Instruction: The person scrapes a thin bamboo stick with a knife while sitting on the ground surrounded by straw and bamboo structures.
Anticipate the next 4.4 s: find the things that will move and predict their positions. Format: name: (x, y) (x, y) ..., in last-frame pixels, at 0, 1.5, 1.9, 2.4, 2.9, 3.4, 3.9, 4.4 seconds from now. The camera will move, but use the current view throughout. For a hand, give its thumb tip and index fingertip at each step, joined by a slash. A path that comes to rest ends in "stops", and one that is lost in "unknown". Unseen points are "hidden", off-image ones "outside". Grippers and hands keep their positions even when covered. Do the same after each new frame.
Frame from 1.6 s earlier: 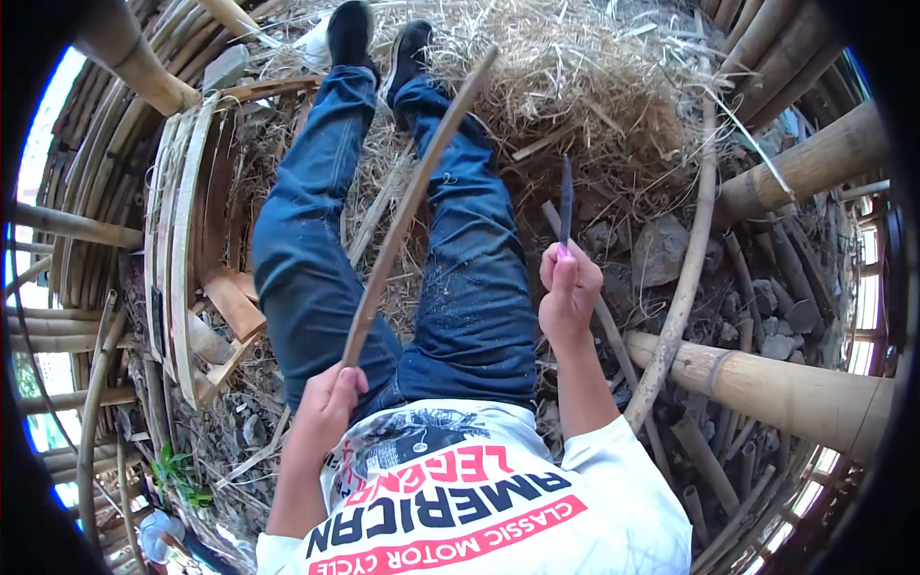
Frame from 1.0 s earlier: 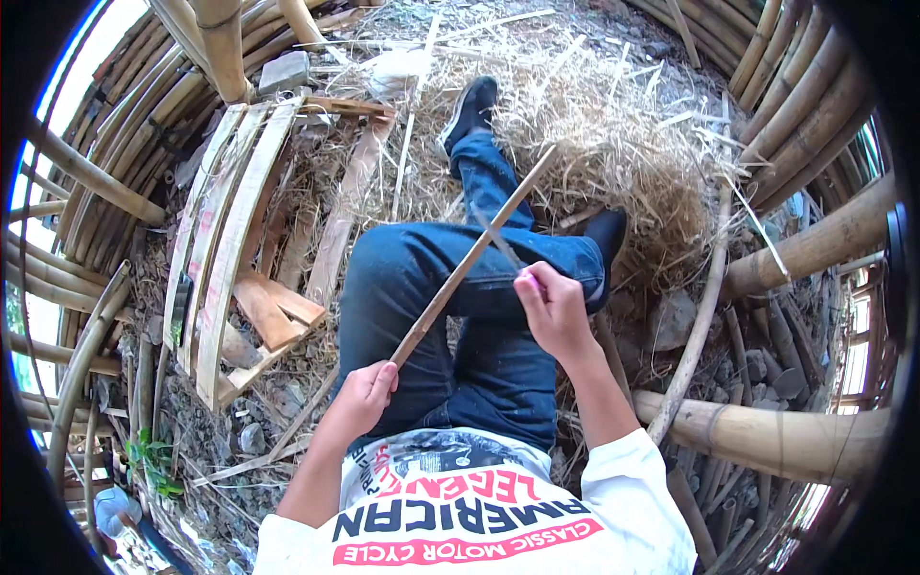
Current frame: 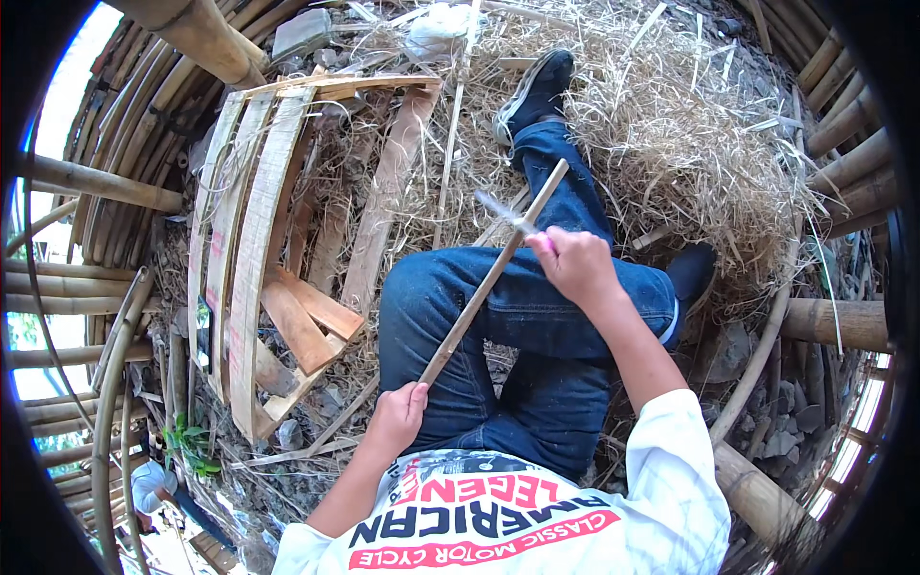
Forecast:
thin bamboo stick: (483, 289) (493, 281) (524, 362) (485, 430) (492, 424) stops
knife with pink handle: (522, 226) (500, 259) (548, 330) (530, 393) (538, 395) (529, 410) stops
left hand: (421, 380)/(420, 401) (434, 363)/(431, 383) (451, 431)/(445, 440) (423, 472)/(412, 475) (422, 473)/(408, 482) (435, 472)/(418, 483) stops
right hand: (524, 241)/(549, 252) (505, 266)/(527, 274) (553, 341)/(565, 347) (533, 403)/(540, 407) (547, 403)/(557, 413) (526, 424)/(539, 433) (525, 429)/(542, 437) (527, 425)/(548, 431)

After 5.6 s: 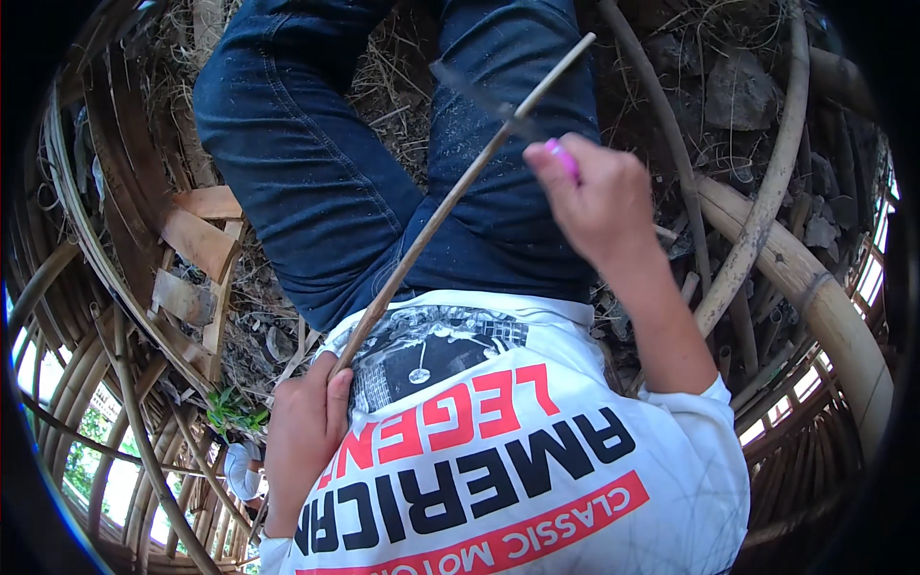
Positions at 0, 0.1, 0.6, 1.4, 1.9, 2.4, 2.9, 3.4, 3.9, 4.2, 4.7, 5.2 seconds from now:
thin bamboo stick: (423, 240) (424, 239) (423, 245) (420, 249) (421, 239) (423, 242) (423, 240) (425, 260) (424, 257) (419, 254) (417, 257) (426, 264)
knife with pink handle: (522, 126) (458, 187) (436, 225) (457, 235) (447, 233) (458, 227) (452, 217) (470, 231) (469, 210) (480, 222) (465, 212) (480, 231)
left hand: (342, 361)/(335, 375) (345, 361)/(336, 374) (352, 356)/(338, 367) (356, 342)/(353, 356) (357, 330)/(361, 339) (361, 334)/(357, 347) (371, 342)/(349, 351) (375, 348)/(349, 350) (371, 343)/(344, 343) (371, 338)/(340, 341) (367, 336)/(339, 341) (379, 344)/(351, 347)
right hand: (520, 151)/(562, 175) (463, 213)/(509, 208) (441, 256)/(486, 252) (459, 260)/(492, 269) (448, 259)/(485, 264) (458, 248)/(497, 262) (458, 242)/(491, 264) (478, 251)/(509, 278) (474, 232)/(506, 259) (480, 242)/(506, 267) (471, 239)/(502, 263) (473, 249)/(507, 269)

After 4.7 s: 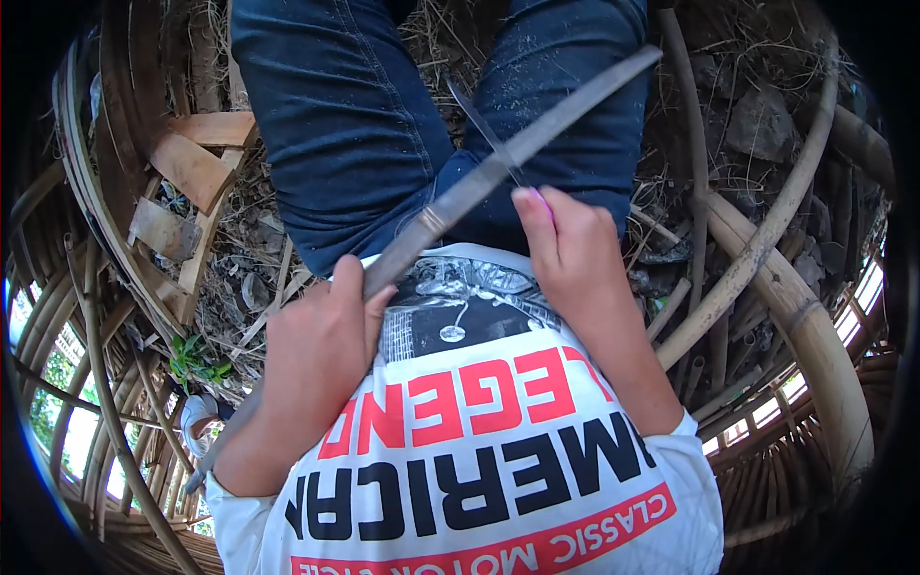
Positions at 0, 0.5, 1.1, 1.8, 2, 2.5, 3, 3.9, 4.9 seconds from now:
thin bamboo stick: (451, 206) (458, 215) (456, 224) (459, 204) (458, 219) (457, 197) (465, 210) (451, 208) (457, 209)
knife with pink handle: (513, 168) (525, 190) (531, 202) (527, 182) (533, 199) (510, 153) (535, 184) (543, 168) (532, 179)
left hand: (382, 283)/(348, 286) (394, 295)/(360, 294) (393, 296)/(360, 294) (390, 290)/(360, 290) (389, 291)/(358, 291) (396, 290)/(364, 288) (396, 290)/(367, 287) (384, 284)/(351, 288) (393, 278)/(367, 287)
right hand: (518, 194)/(538, 227) (519, 205)/(542, 234) (525, 214)/(538, 238) (520, 203)/(546, 227) (526, 213)/(550, 238) (512, 188)/(540, 212) (519, 200)/(551, 216) (539, 201)/(557, 215) (534, 195)/(551, 223)

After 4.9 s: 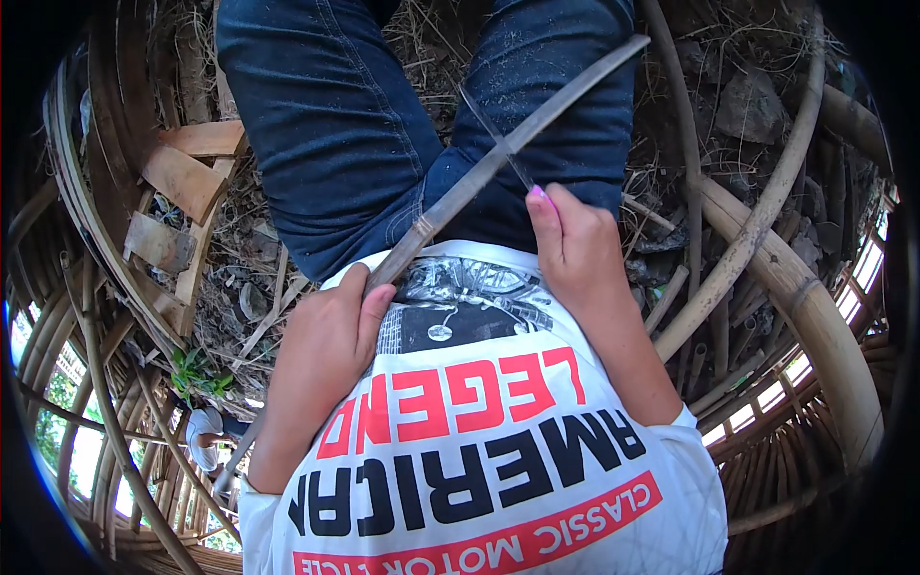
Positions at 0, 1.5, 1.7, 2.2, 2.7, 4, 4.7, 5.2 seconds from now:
thin bamboo stick: (447, 206) (452, 201) (446, 198) (450, 197) (443, 202) hidden (445, 181) (443, 155)
knife with pink handle: (520, 170) (524, 180) (498, 147) (521, 168) (505, 159) (516, 143) (654, 82) (630, 52)
right hand: (523, 185)/(543, 213) (526, 194)/(541, 213) (505, 173)/(529, 195) (516, 185)/(542, 198) (513, 187)/(531, 205) (513, 162)/(557, 175) (637, 97)/(641, 105) (657, 72)/(645, 66)

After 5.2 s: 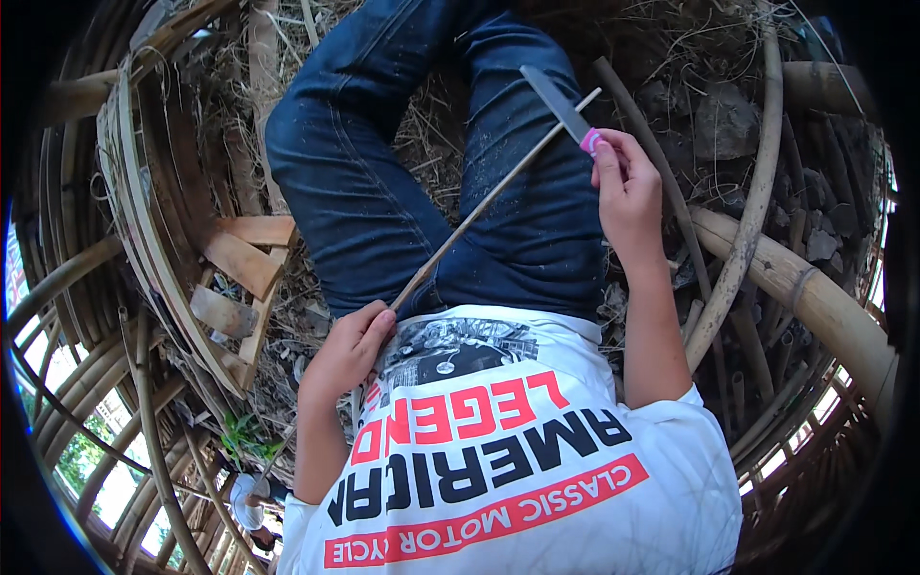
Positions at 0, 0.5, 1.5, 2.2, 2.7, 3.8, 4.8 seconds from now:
thin bamboo stick: (451, 241) (456, 229) (457, 203) (463, 196) (468, 193) (473, 201) (470, 139)
knife with pink handle: (576, 126) (568, 136) (525, 170) (528, 130) (488, 204) (509, 188) (538, 108)
left hand: (390, 309)/(387, 326) (397, 289)/(388, 302) (390, 273)/(383, 291) (394, 265)/(388, 281) (399, 270)/(391, 281) (405, 259)/(386, 265) (378, 251)/(402, 275)
right hand: (600, 137)/(593, 133) (580, 158)/(578, 146) (543, 182)/(541, 172) (548, 147)/(547, 144) (500, 203)/(520, 207) (514, 184)/(539, 196) (554, 137)/(559, 133)

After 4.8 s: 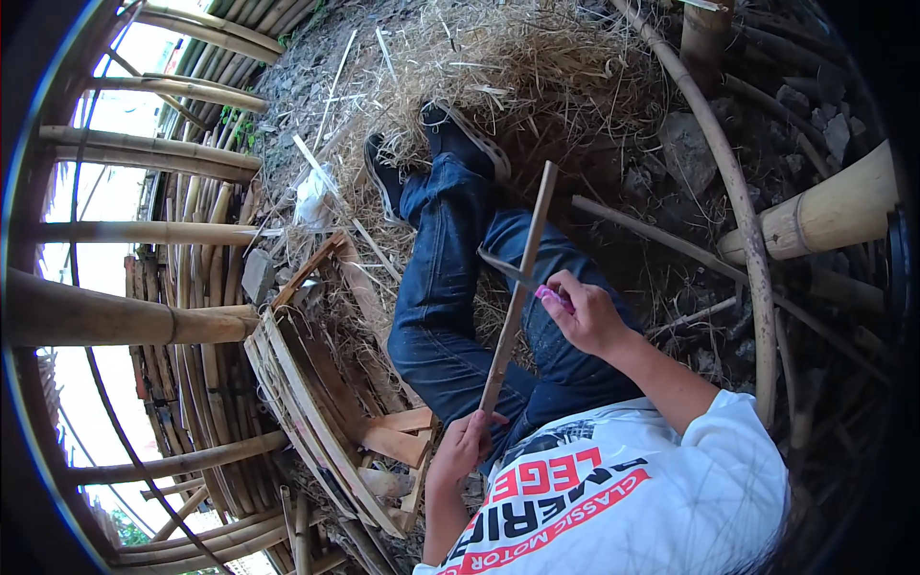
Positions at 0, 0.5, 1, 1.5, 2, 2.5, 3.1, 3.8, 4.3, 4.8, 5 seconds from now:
thin bamboo stick: (513, 316) (475, 255) (472, 228) (466, 241) (509, 255) (552, 342) (551, 342) (555, 345) (546, 354) (551, 358) (552, 359)
knife with pink handle: (529, 282) (510, 275) (486, 299) (477, 317) (513, 298) (559, 333) (569, 336) (565, 334) (558, 327) (562, 330) (577, 331)
left hand: (480, 407)/(505, 419) (476, 405)/(507, 399) (456, 381)/(503, 400) (457, 416)/(498, 427) (541, 424)/(513, 389) (556, 432)/(544, 423) (528, 404)/(542, 423) (534, 406)/(537, 422) (530, 405)/(535, 418) stops
right hand: (545, 294)/(552, 287) (518, 298)/(535, 286) (497, 320)/(541, 298) (481, 342)/(521, 307) (520, 325)/(555, 308) (566, 338)/(593, 347) (565, 335)/(595, 345) (567, 335)/(599, 343) (556, 333)/(590, 339) (562, 338)/(595, 342) (573, 341)/(607, 343)

